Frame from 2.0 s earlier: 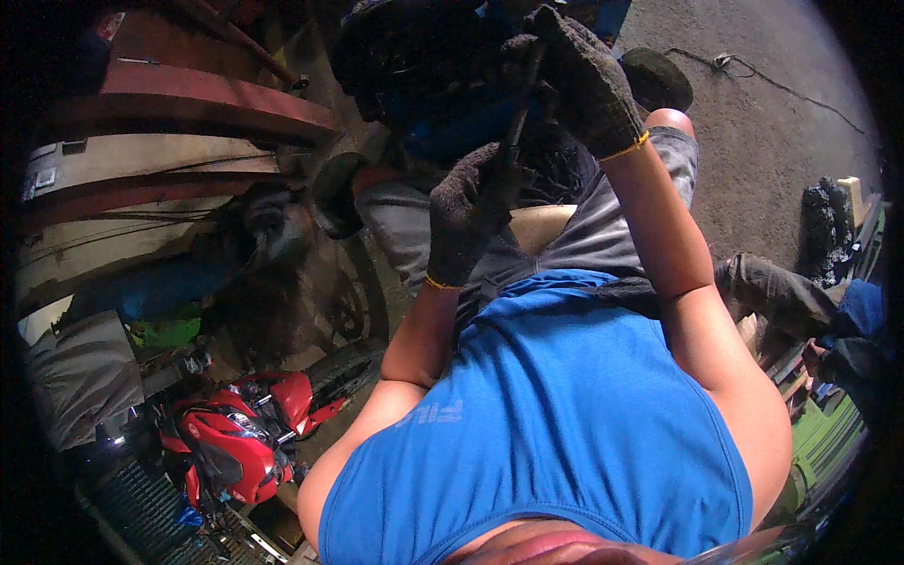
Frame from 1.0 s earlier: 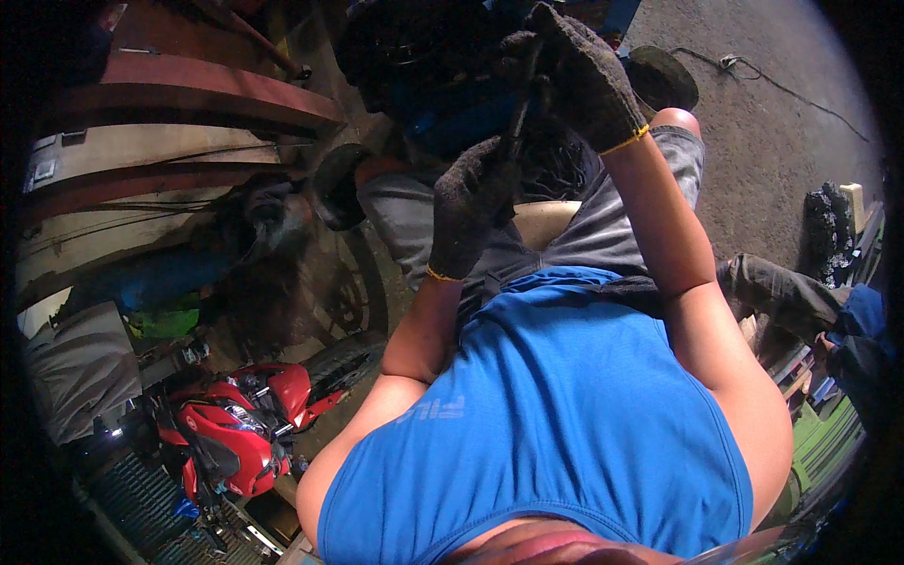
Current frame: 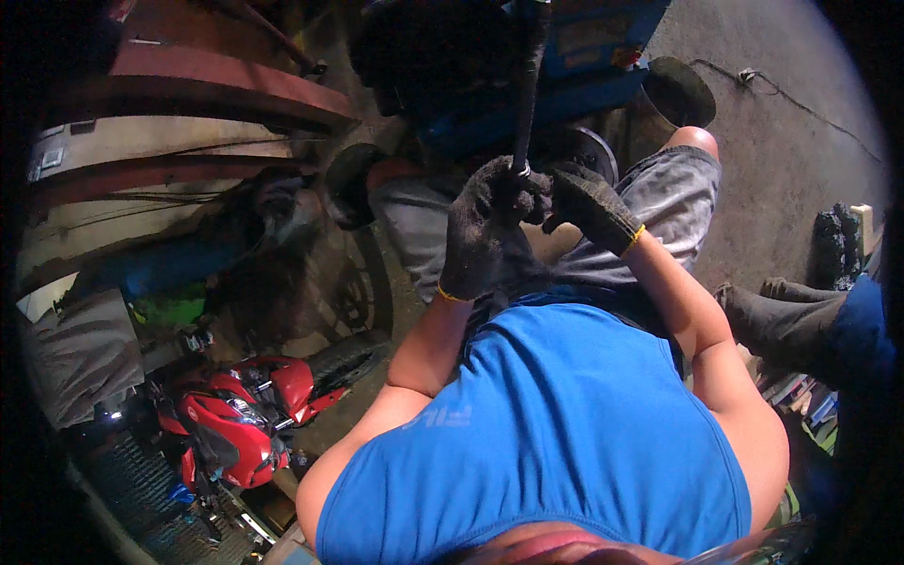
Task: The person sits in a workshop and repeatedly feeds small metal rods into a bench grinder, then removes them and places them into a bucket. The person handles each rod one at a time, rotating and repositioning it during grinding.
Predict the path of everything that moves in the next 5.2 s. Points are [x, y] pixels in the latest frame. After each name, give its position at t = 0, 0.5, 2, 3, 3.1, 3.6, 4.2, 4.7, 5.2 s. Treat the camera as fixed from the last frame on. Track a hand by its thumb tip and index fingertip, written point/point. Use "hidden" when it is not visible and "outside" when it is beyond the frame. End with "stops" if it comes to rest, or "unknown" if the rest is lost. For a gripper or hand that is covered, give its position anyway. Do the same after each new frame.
short black hose with bent metal rod end: [527, 107] [523, 127] [484, 98] [445, 90] [440, 84] hidden hidden hidden hidden
left hand: [527, 196]/[523, 163] [536, 190]/[537, 163] [506, 150]/[501, 136] [463, 150]/[464, 121] [464, 156]/[455, 118] [457, 58]/[439, 38] [445, 41]/[439, 31] [450, 35]/[435, 21] [447, 38]/[448, 24]
right hand: [554, 189]/[542, 167] [558, 193]/[538, 166] [509, 181]/[498, 173] [540, 186]/[528, 169] [541, 181]/[530, 166] [545, 171]/[541, 139] [559, 128]/[560, 110] stops

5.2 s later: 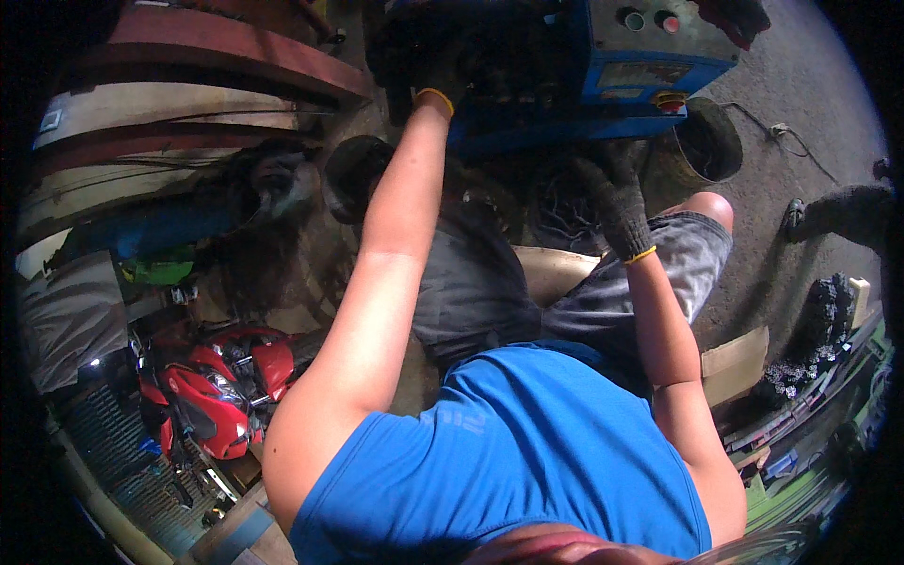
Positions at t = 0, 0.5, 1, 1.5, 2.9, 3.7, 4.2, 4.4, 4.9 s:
short black hose with bent metal rod end: hidden hidden hidden hidden [511, 158] [555, 196] [550, 203] stops
left hand: [469, 44]/[473, 28] [469, 48]/[453, 20] [471, 61]/[464, 37] [470, 68]/[464, 51] [501, 242]/[502, 216] [514, 252]/[549, 252] [529, 291]/[530, 264] [521, 290]/[519, 260] [524, 276]/[525, 251]
right hand: [580, 169]/[583, 151] [601, 96]/[620, 50] [612, 72]/[632, 20] [611, 72]/[628, 19] [534, 144]/[519, 118] [576, 151]/[559, 112] [558, 167]/[551, 135] stops

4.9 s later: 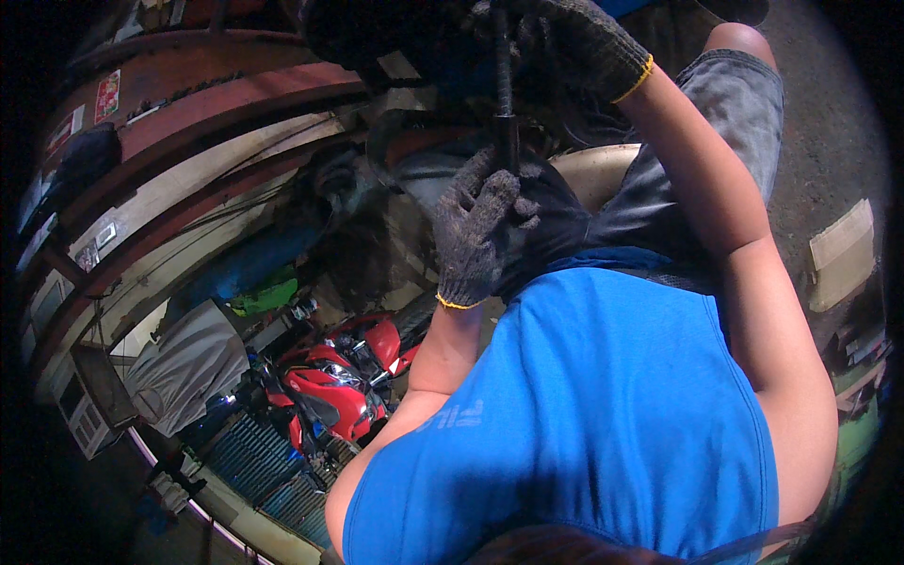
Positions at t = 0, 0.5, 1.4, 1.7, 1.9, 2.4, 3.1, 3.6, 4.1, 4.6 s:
short black hose with bent metal rod end: [504, 90] [500, 90] [499, 93] [497, 88] [487, 74] [425, 44] [432, 31] hidden hidden hidden
left hand: [509, 177]/[513, 152] [504, 174]/[505, 154] [515, 178]/[512, 159] [514, 174]/[516, 157] [503, 155]/[505, 137] [461, 86]/[458, 79] [475, 81]/[467, 58] [442, 25]/[419, 13] [427, 6]/outside [419, 2]/outside
right hand: [503, 59]/[476, 29] [504, 63]/[476, 29] [497, 43]/[470, 22] [509, 21]/[476, 21] [516, 32]/[491, 8] [532, 36]/[518, 12] [542, 36]/[529, 12] [530, 0]/outside outside outside

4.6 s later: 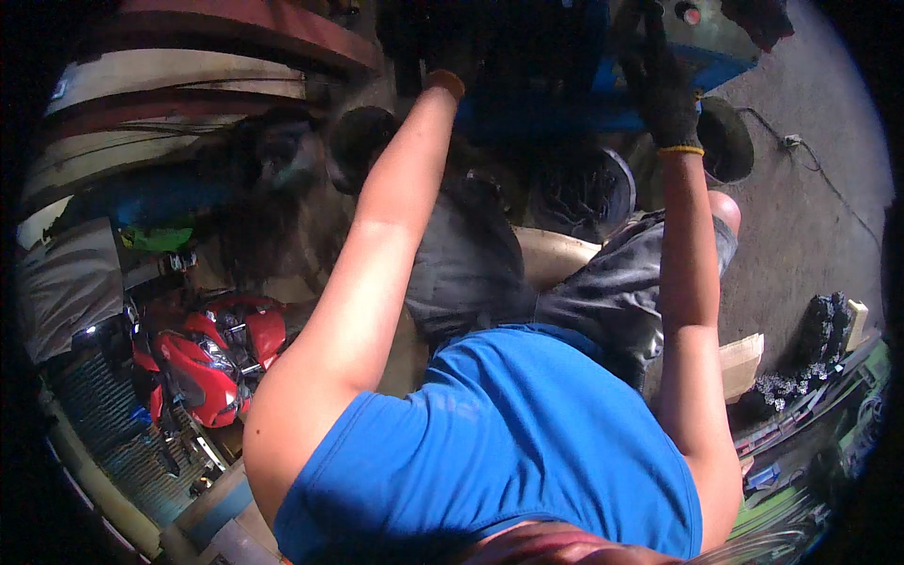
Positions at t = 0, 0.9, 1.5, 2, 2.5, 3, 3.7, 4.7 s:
right hand: [628, 59]/[639, 11] [628, 62]/[642, 25] [627, 57]/[653, 7] [631, 58]/[654, 4] [635, 63]/[653, 5] [636, 62]/[654, 5] stops

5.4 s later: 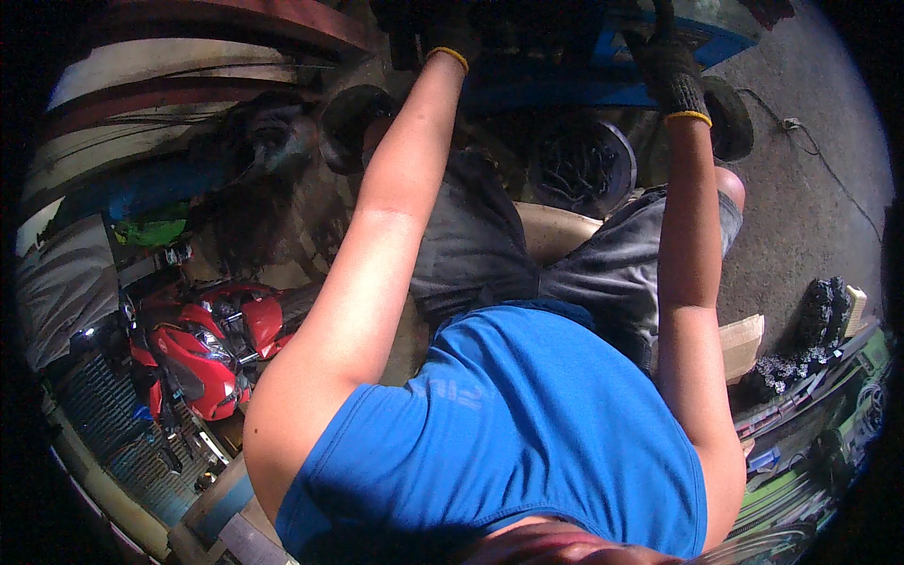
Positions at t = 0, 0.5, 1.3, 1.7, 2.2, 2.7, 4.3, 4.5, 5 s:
right hand: [633, 25]/outside [637, 30]/outside [630, 27]/outside [639, 31]/outside [639, 31]/outside [642, 34]/outside [648, 38]/outside [648, 31]/outside [676, 30]/outside

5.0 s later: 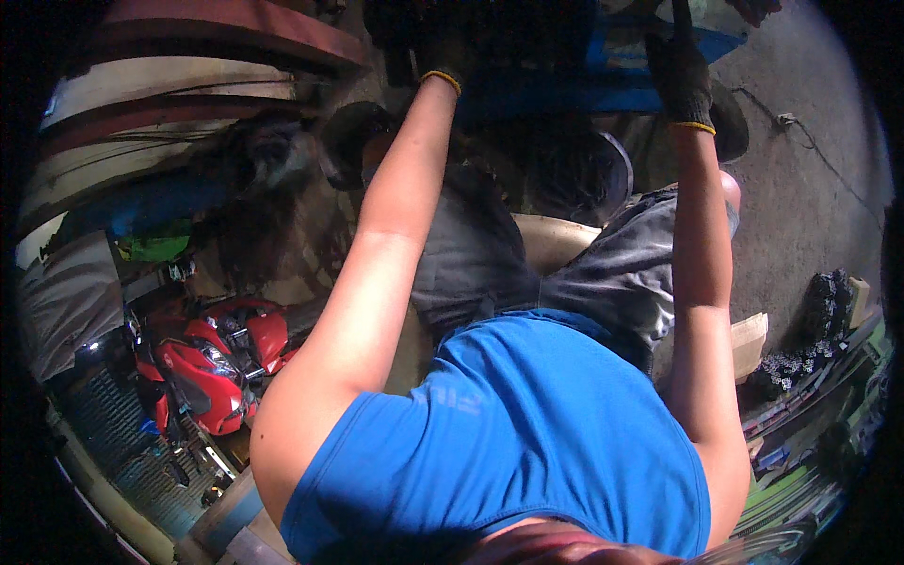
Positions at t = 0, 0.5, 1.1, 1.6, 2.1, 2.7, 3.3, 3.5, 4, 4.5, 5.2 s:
short black hose with bent metal rod end: hidden hidden hidden hidden hidden [465, 66] [525, 136] [560, 163] [557, 149] [562, 140] [756, 193]
left hand: [502, 16]/outside [493, 20]/outside [487, 23]/[488, 2] [479, 28]/[477, 13] [484, 42]/[479, 25] [484, 117]/[484, 95] [526, 222]/[537, 198] [529, 225]/[538, 212] [522, 187]/[526, 174] [513, 178]/[520, 166] [509, 131]/[512, 99]
right hand: [667, 35]/outside [674, 42]/outside [669, 44]/outside [662, 40]/outside [663, 33]/outside [659, 44]/[671, 10] [595, 100]/[581, 72] [594, 112]/[568, 102] [605, 101]/[597, 90] [615, 100]/[609, 88] [763, 225]/[758, 218]

